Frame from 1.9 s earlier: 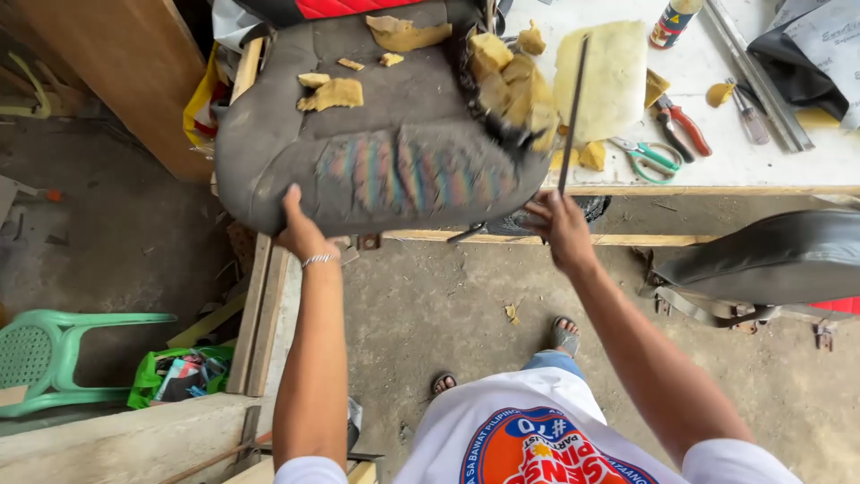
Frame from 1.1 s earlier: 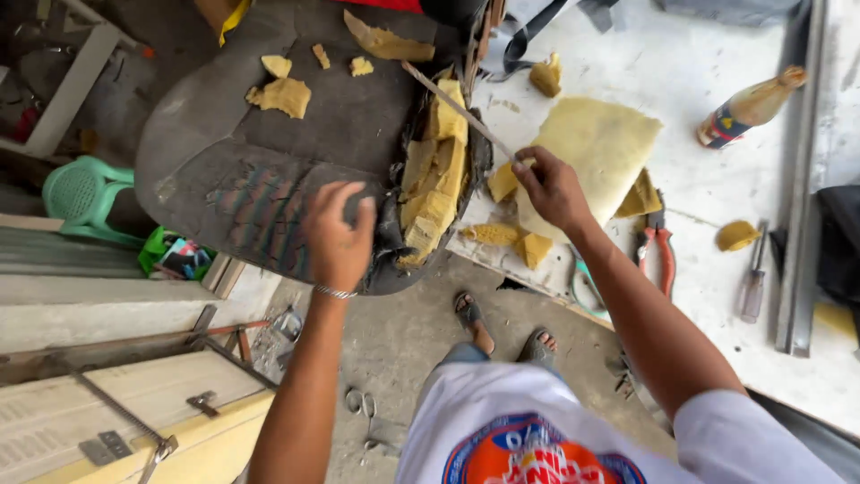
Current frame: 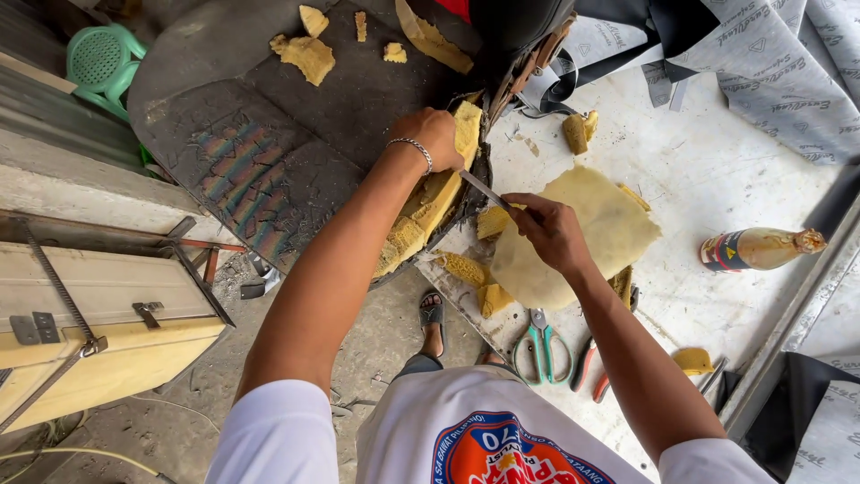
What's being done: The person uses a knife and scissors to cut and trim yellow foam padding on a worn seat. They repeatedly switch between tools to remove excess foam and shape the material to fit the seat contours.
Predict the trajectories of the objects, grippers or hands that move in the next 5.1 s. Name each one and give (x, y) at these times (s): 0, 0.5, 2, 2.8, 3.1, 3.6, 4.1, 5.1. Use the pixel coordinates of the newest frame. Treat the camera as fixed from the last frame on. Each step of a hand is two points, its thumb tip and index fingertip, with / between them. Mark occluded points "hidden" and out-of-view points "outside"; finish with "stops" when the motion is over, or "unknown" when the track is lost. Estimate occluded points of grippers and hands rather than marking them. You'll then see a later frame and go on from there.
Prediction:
long thin metal blade: (492, 196) (486, 194) (441, 176) (473, 219) (440, 182) (444, 209) (444, 198) (436, 208)
left hand: (455, 167)/(442, 154) (460, 165)/(457, 153) (467, 161)/(450, 159) (457, 169)/(446, 164) (458, 163)/(449, 158) (461, 167)/(451, 161) (441, 194)/(426, 193) (438, 177)/(430, 181)
right hand: (516, 213)/(504, 199) (512, 211)/(501, 199) (462, 200)/(453, 188) (496, 246)/(486, 229) (459, 210)/(450, 192) (460, 232)/(453, 212) (451, 216)/(450, 199) (445, 229)/(444, 212)

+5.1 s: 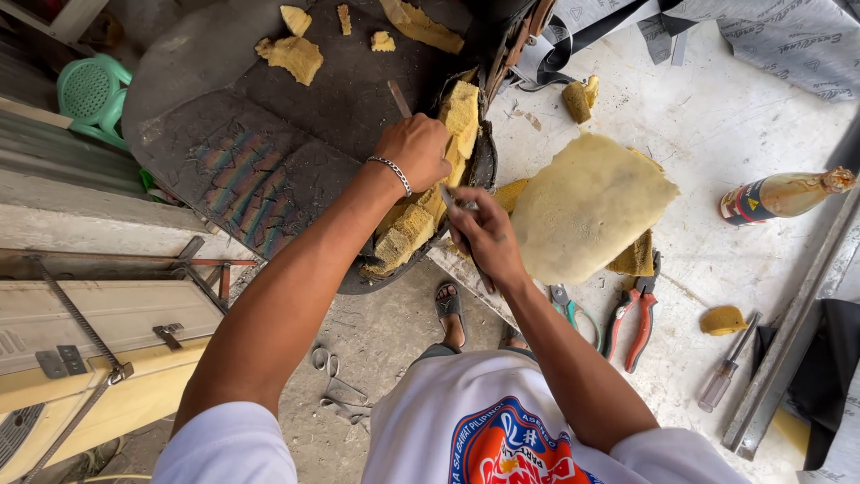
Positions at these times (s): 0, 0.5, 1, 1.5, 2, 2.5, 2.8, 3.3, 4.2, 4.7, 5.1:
long thin metal blade: (442, 191) (434, 195) (452, 237) (458, 256) (498, 284) (521, 261) (519, 238) (514, 221) (522, 204) (530, 211) (462, 159)
thin yellow foam strip: hidden hidden hidden hidden (488, 125) (598, 172) stops
left hand: (441, 160)/(433, 165) (447, 160)/(436, 168) (439, 154)/(430, 169) (441, 155)/(432, 171) (484, 115)/(465, 137) (426, 173)/(433, 175) (439, 165)/(444, 171) (441, 156)/(439, 164) (451, 155)/(437, 156) (436, 203)/(423, 211) (430, 206)/(427, 174)
right hand: (454, 212)/(451, 195) (444, 215)/(439, 199) (462, 255)/(455, 234) (473, 277)/(465, 257) (527, 330)/(518, 313) (535, 283)/(522, 256) (535, 253)/(517, 228) (524, 228)/(504, 204) (526, 206)/(503, 189) (534, 224)/(525, 196) (472, 174)/(470, 171)

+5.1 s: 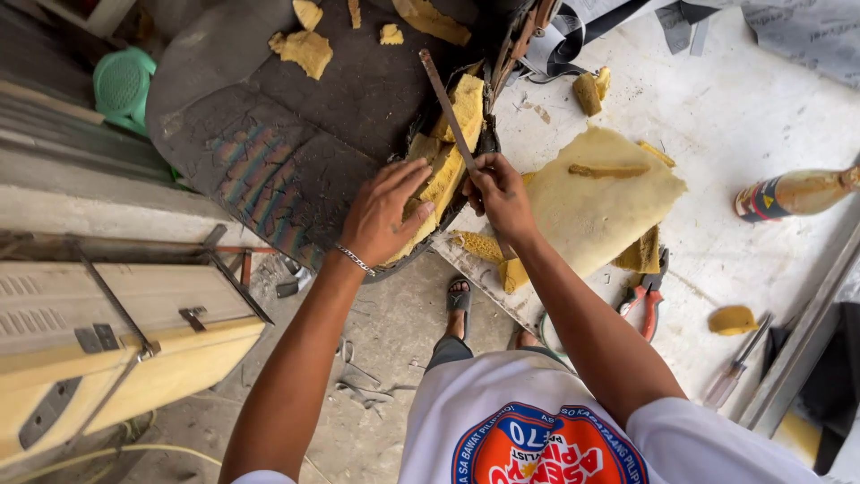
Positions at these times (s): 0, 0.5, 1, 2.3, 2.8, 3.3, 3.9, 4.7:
long thin metal blade: (466, 156) (481, 198) (407, 292) (368, 282) (360, 294) (367, 286) (368, 266) (344, 281)
left hand: (431, 203)/(430, 171) (398, 200)/(416, 178) (390, 204)/(412, 181) (406, 198)/(410, 197) (406, 193)/(399, 197) (404, 193)/(398, 196) (399, 194)/(395, 194) (406, 186)/(405, 188)
right hand: (476, 171)/(474, 168) (475, 219)/(468, 218) (403, 306)/(413, 284) (360, 290)/(375, 263) (351, 306)/(369, 276) (361, 294)/(376, 262) (361, 268)/(380, 242) (336, 284)/(355, 256)

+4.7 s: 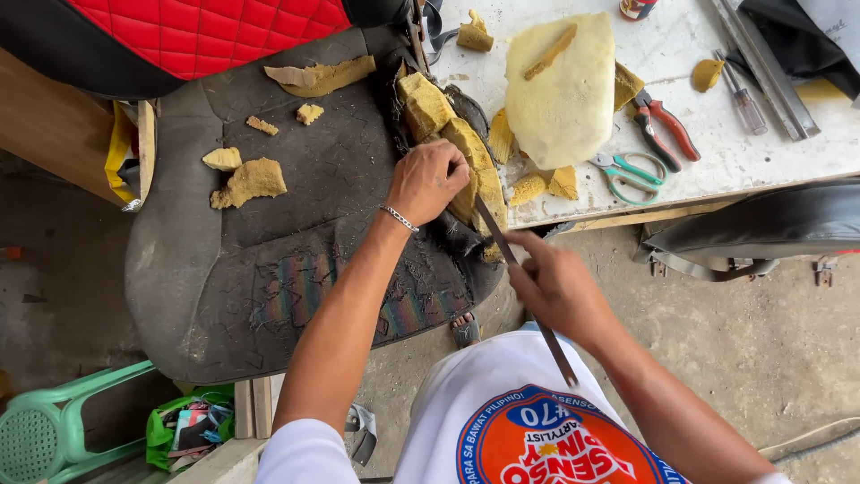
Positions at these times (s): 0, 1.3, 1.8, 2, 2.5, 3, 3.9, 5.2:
long thin metal blade: (515, 266) (575, 167) (567, 111) (499, 83) (458, 90) (460, 95) (481, 79) (518, 87)
left hand: (464, 168)/(459, 176) (441, 149)/(437, 132) (441, 135)/(438, 126) (441, 136)/(438, 129) (432, 118)/(436, 117) (449, 113)/(451, 101) (456, 126)/(439, 111) (507, 157)/(443, 171)
right hand: (513, 273)/(498, 241) (564, 177)/(542, 155) (549, 139)/(536, 123) (495, 114)/(489, 116) (449, 145)/(463, 139) (452, 142)/(465, 146) (465, 132)/(460, 123) (522, 109)/(512, 114)

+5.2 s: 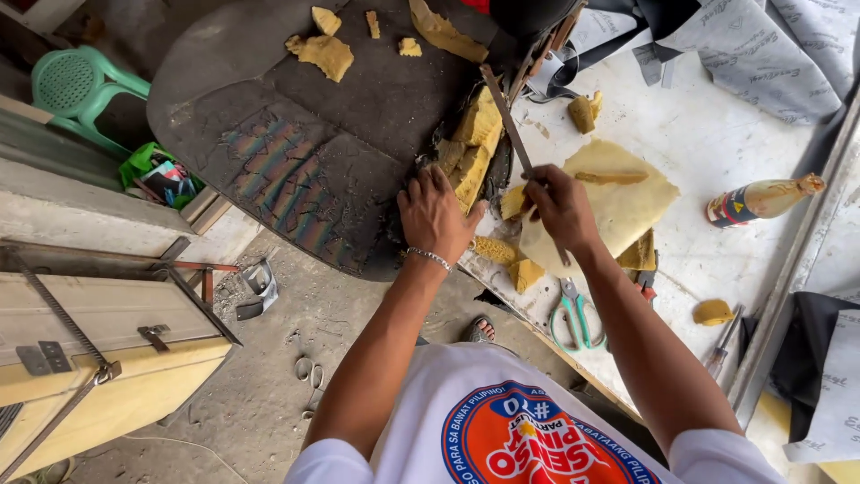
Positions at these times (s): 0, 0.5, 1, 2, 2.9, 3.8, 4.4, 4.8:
long thin metal blade: (524, 161) (580, 245) (664, 275) (633, 280) stops
teal-handled scissors: (572, 307) (572, 307) (574, 303) (427, 214) (442, 226) (460, 197) (469, 191) (474, 191)
left hand: (485, 205)/(436, 170) (467, 209)/(431, 165) (438, 211)/(431, 195) (480, 139)/(491, 164) (484, 148)/(501, 166) (482, 145)/(500, 165) (475, 133)/(492, 164) (473, 131)/(493, 159)
right hand: (527, 184)/(519, 181) (573, 242)/(573, 224) (562, 327)/(580, 307) (407, 230)/(437, 261) (437, 256)/(450, 279) (474, 232)/(479, 248) (494, 223)/(497, 233) (500, 227)/(506, 227)

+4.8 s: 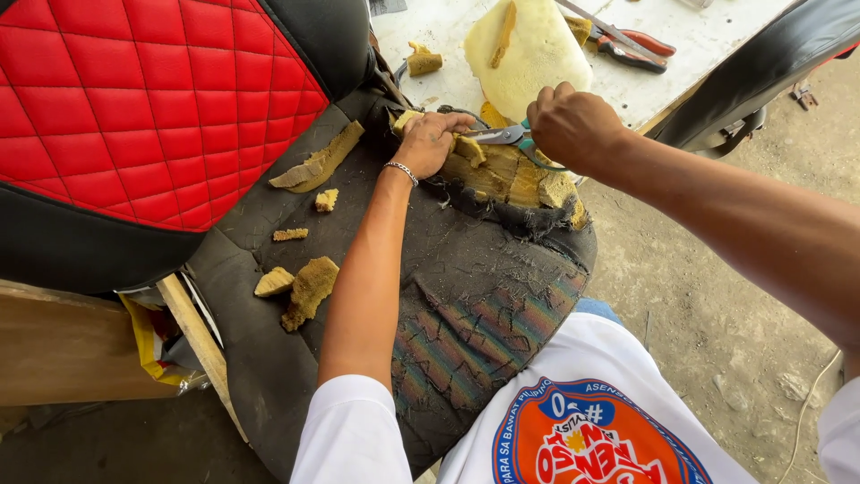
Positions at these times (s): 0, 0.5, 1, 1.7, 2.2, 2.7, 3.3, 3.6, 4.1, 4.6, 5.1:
long thin metal blade: (611, 30) (611, 30) (611, 30) (611, 30) (611, 30) (599, 14) (610, 25) (475, 73) (467, 61) stops
teal-handled scissors: (521, 134) (511, 146) (568, 117) (569, 42) (520, 101) (547, 126) stops
left hand: (446, 136)/(477, 124) (421, 126)/(449, 101) (483, 199)/(471, 201) (610, 86)/(535, 93) (427, 152)/(409, 137) (418, 155)/(398, 145) (421, 151)/(414, 146) (407, 152)/(403, 150) (416, 147)/(415, 149) (417, 147)/(414, 149) (418, 143)/(420, 145)
right hand: (561, 118)/(559, 114) (544, 147)/(535, 118) (583, 139)/(583, 132) (597, 59)/(585, 51) (540, 113)/(544, 96) (614, 19)/(620, 7) (567, 44)/(545, 39) (486, 65)/(470, 74) (464, 70)/(448, 88) (463, 65)/(448, 76) (469, 70)/(453, 84)

